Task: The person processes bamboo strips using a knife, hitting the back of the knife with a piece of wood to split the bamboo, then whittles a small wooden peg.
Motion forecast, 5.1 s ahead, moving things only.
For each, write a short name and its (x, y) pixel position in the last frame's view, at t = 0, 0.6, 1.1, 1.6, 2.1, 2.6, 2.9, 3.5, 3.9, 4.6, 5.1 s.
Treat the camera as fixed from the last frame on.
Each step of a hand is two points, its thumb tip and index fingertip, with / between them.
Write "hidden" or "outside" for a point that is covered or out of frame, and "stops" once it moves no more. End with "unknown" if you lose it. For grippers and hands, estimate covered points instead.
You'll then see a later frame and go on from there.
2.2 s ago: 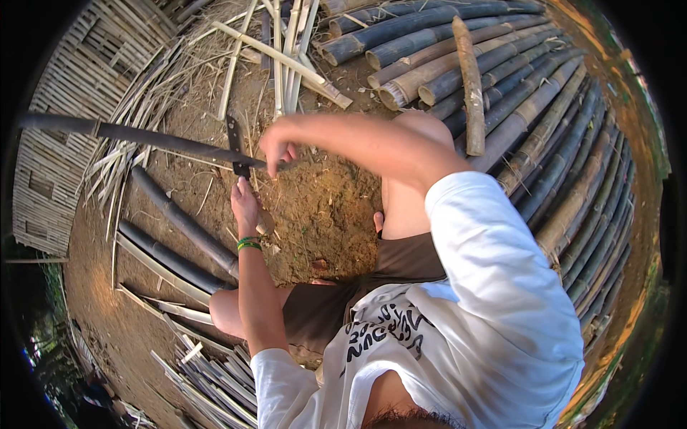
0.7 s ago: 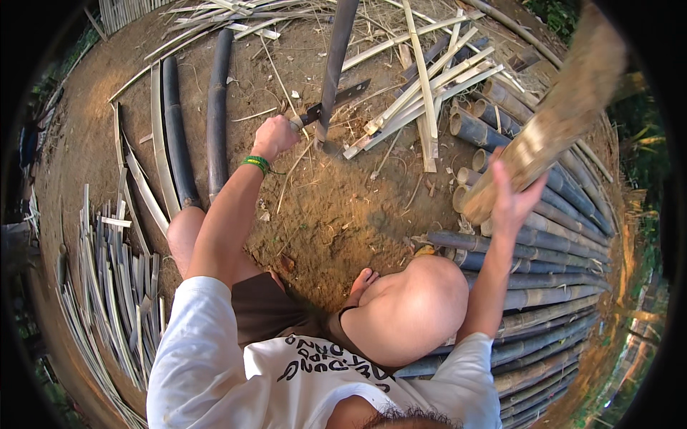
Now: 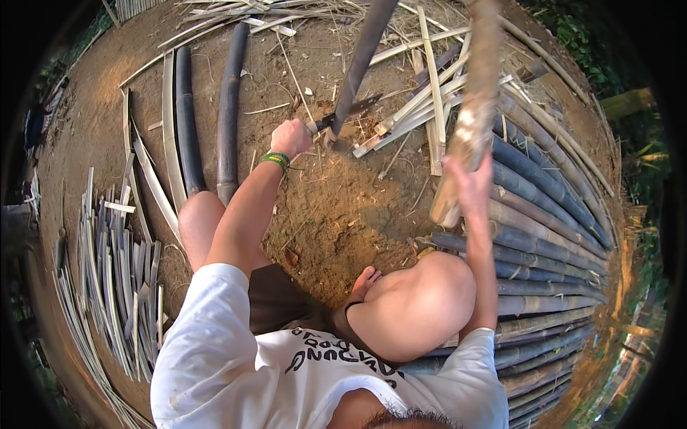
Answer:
machete knife with perforated blade: (338, 115) (328, 119) (340, 122) (351, 121) (368, 138) (351, 194) stops
wooden club: (474, 113) (410, 118) (374, 137) (479, 136) (484, 164) stops
narrow bamboo strip: (360, 62) (316, 63) (304, 57) (241, 135) (241, 135) (241, 135) (241, 135) (236, 136) (247, 141) (466, 88) (428, 77)
narrow bamboo strip: hidden hidden (285, 68) (229, 102) (229, 102) (229, 102) (229, 102) (227, 98) (212, 96) (330, 52) (426, 69)
left hand: (303, 135)/(297, 135) (297, 139)/(291, 135) (317, 140)/(307, 138) (329, 139)/(319, 142) (354, 159)/(349, 183) (275, 154)/(271, 163) (289, 144)/(281, 151) (292, 140)/(290, 145) (271, 148)/(279, 155) (324, 155)/(319, 166) (398, 145)/(390, 150)
right hand: (445, 159)/(465, 139) (397, 170)/(418, 150) (377, 187)/(393, 168) (459, 179)/(480, 168) (371, 186)/(360, 189) (353, 236)/(366, 224) (369, 193)/(375, 180) (318, 112)/(307, 97) (313, 133)/(320, 127) (446, 122)/(455, 137) (423, 209)/(415, 206)

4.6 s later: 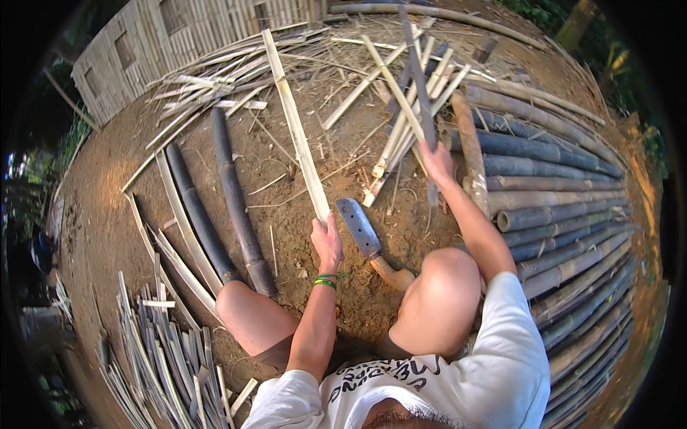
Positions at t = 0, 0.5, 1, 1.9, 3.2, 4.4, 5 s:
narrow bamboo strip: (422, 102) (384, 101) stops
narrow bamboo strip: (295, 123) (384, 102) (408, 113) stops
dark half-split bamboo pole: (234, 202) (234, 202) (234, 202) (235, 226) (266, 225) (281, 231) (302, 243)
left hand: (326, 216)/(325, 226) (384, 183)/(380, 190) (231, 168)/(229, 162) (275, 290)/(245, 290) (301, 288)/(310, 282) (336, 305)/(346, 303) (257, 205)/(279, 213)
right hand: (417, 143)/(431, 151) (427, 229)/(420, 228) (414, 265)/(415, 256) (382, 283)/(381, 263) (381, 282)/(379, 263) (331, 279)/(330, 284) (367, 302)/(361, 304)

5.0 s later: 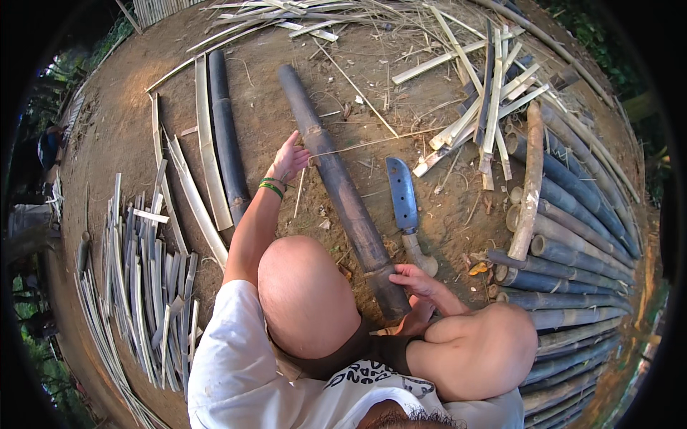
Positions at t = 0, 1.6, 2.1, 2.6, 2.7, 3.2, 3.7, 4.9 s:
machete knife with perforated blade: (405, 209) (405, 209) (405, 209) (405, 209) (398, 201) (501, 120) (583, 67) (505, 94)
dark half-split bamboo pole: (338, 188) hidden hidden hidden hidden hidden outside (457, 3)

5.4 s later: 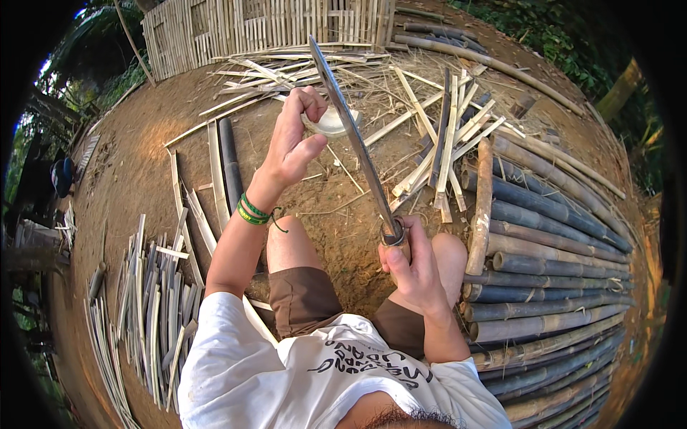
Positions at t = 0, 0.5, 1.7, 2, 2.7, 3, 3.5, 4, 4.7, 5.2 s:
machete knife with perforated blade: (360, 150) (348, 160) (366, 152) (365, 153) (344, 163) (346, 166) (354, 158) (374, 145) stops
dark half-split bamboo pole: (331, 122) (340, 123) (334, 128) (333, 128) (346, 122) (349, 122) (348, 124) (338, 121) stops
left hand: (325, 141)/(309, 116) (332, 143)/(317, 119) (329, 144)/(314, 118) (328, 145)/(313, 118) (335, 142)/(331, 121) (339, 142)/(334, 123) (342, 143)/(331, 115) (335, 136)/(317, 108) stops
right hand: (384, 247)/(388, 234) (376, 245)/(386, 231) (393, 241)/(390, 239) (393, 242)/(390, 242) (378, 243)/(392, 233) (380, 244)/(396, 232) (385, 244)/(395, 239) (398, 232)/(394, 242) (397, 238)/(393, 250) (398, 237)/(394, 251)

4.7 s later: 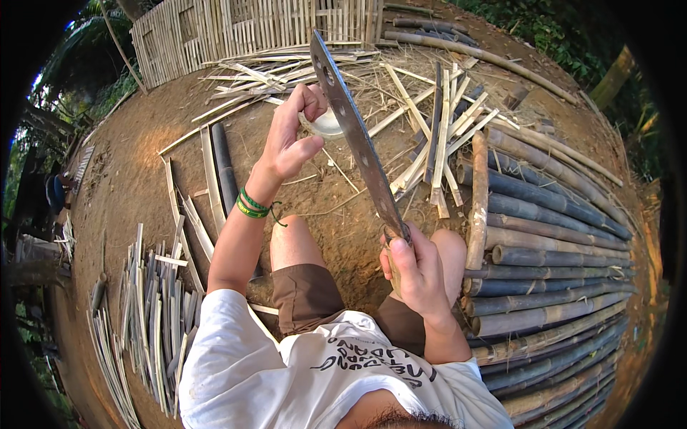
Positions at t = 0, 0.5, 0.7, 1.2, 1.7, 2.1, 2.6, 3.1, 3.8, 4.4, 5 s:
machete knife with perforated blade: (364, 148) (365, 147) (364, 147) (363, 147) (343, 158) (353, 154) (352, 154) (375, 140) (370, 138) (354, 153) (358, 148)
dark half-split bamboo pole: (325, 125) (327, 126) (326, 126) (325, 127) (339, 124) (332, 124) (330, 126) (340, 128) (332, 119) (319, 119) (323, 120)
left hand: (328, 140)/(306, 113) (326, 143)/(305, 114) (324, 143)/(306, 114) (319, 144)/(305, 116) (324, 146)/(306, 117) (342, 143)/(307, 118) (341, 144)/(306, 120) (303, 101)/(298, 86) (346, 124)/(320, 115) (334, 137)/(314, 112) (313, 134)/(313, 108)
right hand: (392, 239)/(388, 250) (393, 238)/(390, 252) (393, 238)/(389, 252) (388, 239)/(385, 252) (375, 243)/(386, 243) (379, 245)/(383, 249) (381, 245)/(385, 249) (398, 227)/(399, 233) (392, 223)/(390, 235) (378, 236)/(381, 246) (380, 234)/(381, 244)

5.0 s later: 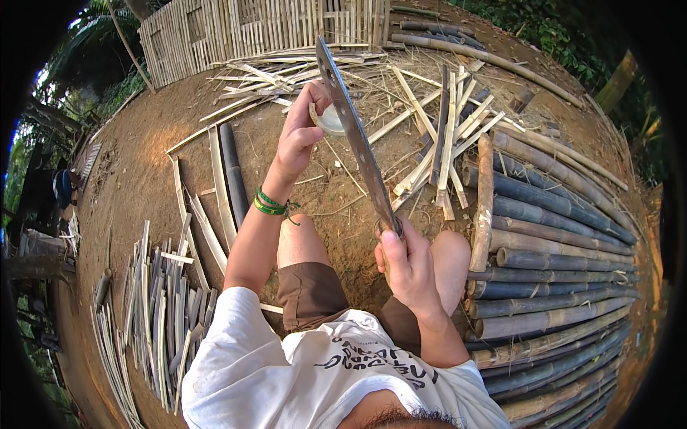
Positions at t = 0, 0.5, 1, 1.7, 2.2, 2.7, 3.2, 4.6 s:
machete knife with perforated blade: (363, 148) (363, 144) (367, 144) (367, 145) (349, 154) (347, 160) (355, 154) (358, 139)
dark half-split bamboo pole: (330, 120) (330, 118) (338, 120) (339, 121) (349, 124) (351, 125) (342, 121) (331, 113)
left hand: (320, 134)/(319, 109) (322, 132)/(321, 108) (331, 135)/(327, 111) (331, 134)/(327, 111) (347, 135)/(336, 107) (344, 140)/(338, 109) (343, 135)/(332, 104) (318, 126)/(319, 101)
right hand: (383, 232)/(385, 242) (383, 231)/(382, 243) (388, 235)/(383, 242) (384, 234)/(384, 245) (371, 238)/(381, 235) (370, 241)/(383, 238) (377, 233)/(385, 238) (374, 225)/(377, 232)

